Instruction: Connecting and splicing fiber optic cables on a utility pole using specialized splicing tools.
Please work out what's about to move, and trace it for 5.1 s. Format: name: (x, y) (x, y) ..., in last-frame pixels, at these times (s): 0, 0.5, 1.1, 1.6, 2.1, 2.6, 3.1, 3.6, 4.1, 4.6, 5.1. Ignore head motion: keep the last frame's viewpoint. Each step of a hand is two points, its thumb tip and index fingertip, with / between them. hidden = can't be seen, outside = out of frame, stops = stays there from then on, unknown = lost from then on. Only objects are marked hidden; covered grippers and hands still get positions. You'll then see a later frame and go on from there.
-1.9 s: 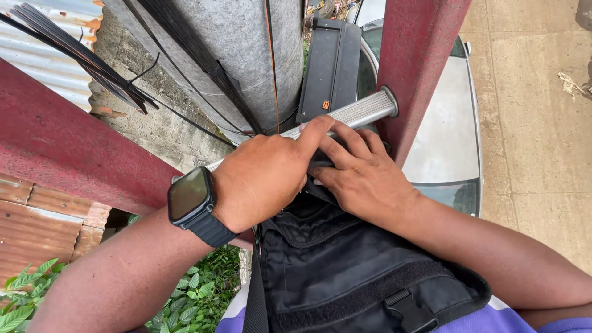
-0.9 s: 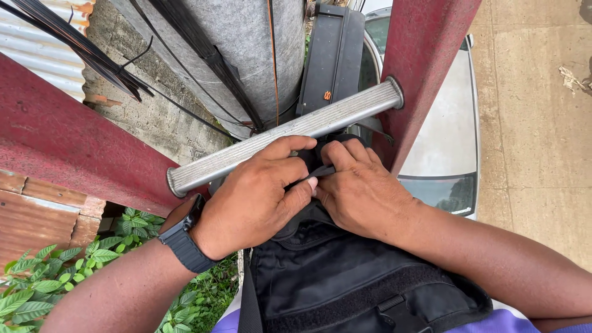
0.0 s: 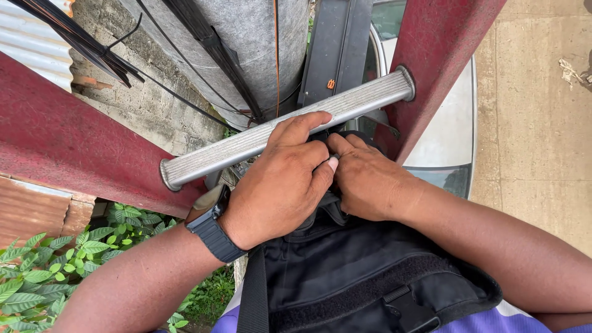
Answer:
small white wipe packet: hidden hidden (315, 211) (314, 207) (314, 202) (314, 197) (324, 188) (387, 152) (360, 190) (365, 183) (383, 176)
left hand: (333, 169)/(322, 169) (309, 208)/(315, 196) (289, 221)/(281, 210) (312, 208)/(304, 201) (307, 218)/(302, 207) (305, 211)/(296, 202) (322, 205)/(305, 197) (336, 191)/(333, 186) (325, 184)/(327, 176) (318, 190)/(314, 187) (376, 185)/(363, 178)
right hand: (346, 192)/(335, 174) (331, 213)/(332, 200) (334, 225)/(332, 205) (338, 228)/(336, 210) (333, 220)/(319, 195) (325, 201)/(322, 188) (339, 185)/(341, 178) (401, 163)/(410, 156) (373, 192)/(377, 187) (379, 183)/(371, 163) (389, 178)/(395, 167)

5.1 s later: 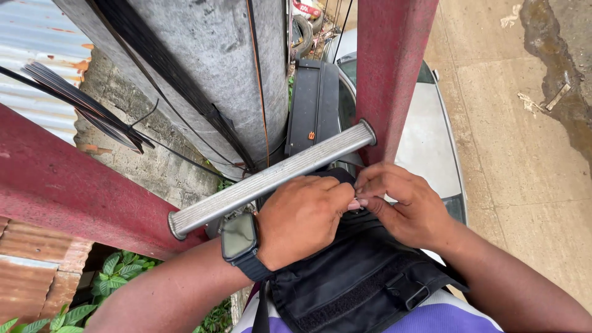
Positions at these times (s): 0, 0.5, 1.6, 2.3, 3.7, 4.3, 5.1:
small white wipe packet: (357, 201) (327, 155) (321, 89) stops
small white cleaning wipe: hidden hidden (377, 156) (362, 168) (367, 181) (411, 179) (419, 195)
left hand: (350, 208)/(340, 204) (319, 152)/(332, 151) (359, 186)/(363, 159) (361, 182)/(356, 164) (372, 185)/(365, 167) (440, 73)/(451, 38) outside
right hand: (361, 201)/(364, 192) (446, 163)/(438, 142) (392, 153)/(387, 156) (376, 169)/(365, 165) (372, 177)/(369, 168) (426, 182)/(424, 175) (430, 202)/(426, 196)

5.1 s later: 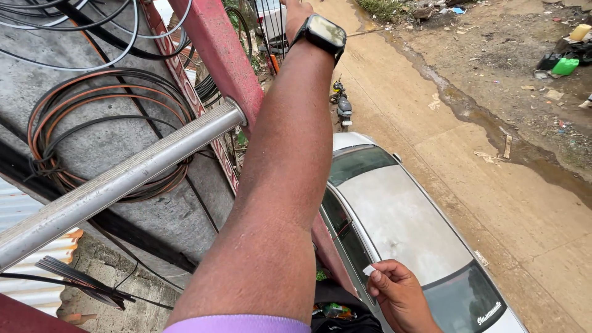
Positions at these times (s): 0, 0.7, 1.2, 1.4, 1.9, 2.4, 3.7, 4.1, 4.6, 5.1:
small white cleaning wipe: (368, 270) (366, 274) (372, 265) (412, 217) outside outside outside outside outside outside
orange plastic fiber holder: (275, 65) (275, 65) (348, 47) (385, 37) (284, 20) (295, 52) (267, 21) (261, 20) (281, 56) (227, 147)
black fiber cable with orange connector boot: (268, 44) (268, 44) (288, 23) (281, 17) outside outside outside outside (269, 7) (275, 19)
left hand: (316, 49)/(319, 34) (348, 39)/(355, 32) (358, 41)/(367, 40) (354, 30)/(363, 31) (268, 23)/outside (277, 44)/(283, 26) (276, 26)/outside (262, 17)/outside (289, 53)/(194, 22) (235, 158)/(241, 153)
right hand: (378, 273)/(374, 269) (372, 274)/(370, 272) (382, 267)/(380, 262) (421, 224)/(424, 214) outside outside outside outside outside outside

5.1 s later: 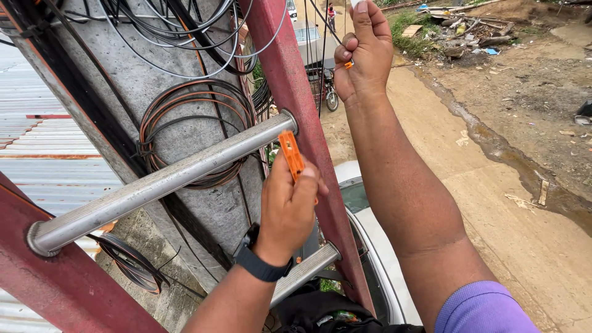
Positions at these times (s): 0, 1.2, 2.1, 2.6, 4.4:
small white cleaning wipe: (357, 3) (440, 30) (451, 36) (440, 46) (376, 206)
orange plastic fiber holder: (293, 157) (384, 49) (400, 67) (397, 72) hidden
black fiber cable with orange connector boot: (343, 51) (412, 23) (430, 46) (424, 53) hidden
left hand: (309, 167)/(312, 164) (400, 35)/(399, 23) (417, 53)/(414, 40) (410, 61)/(409, 51) unknown
right hand: (365, 8)/(365, 4) (449, 40)/(453, 34) (460, 49)/(458, 40) (453, 56)/(444, 53) (374, 207)/(373, 203)

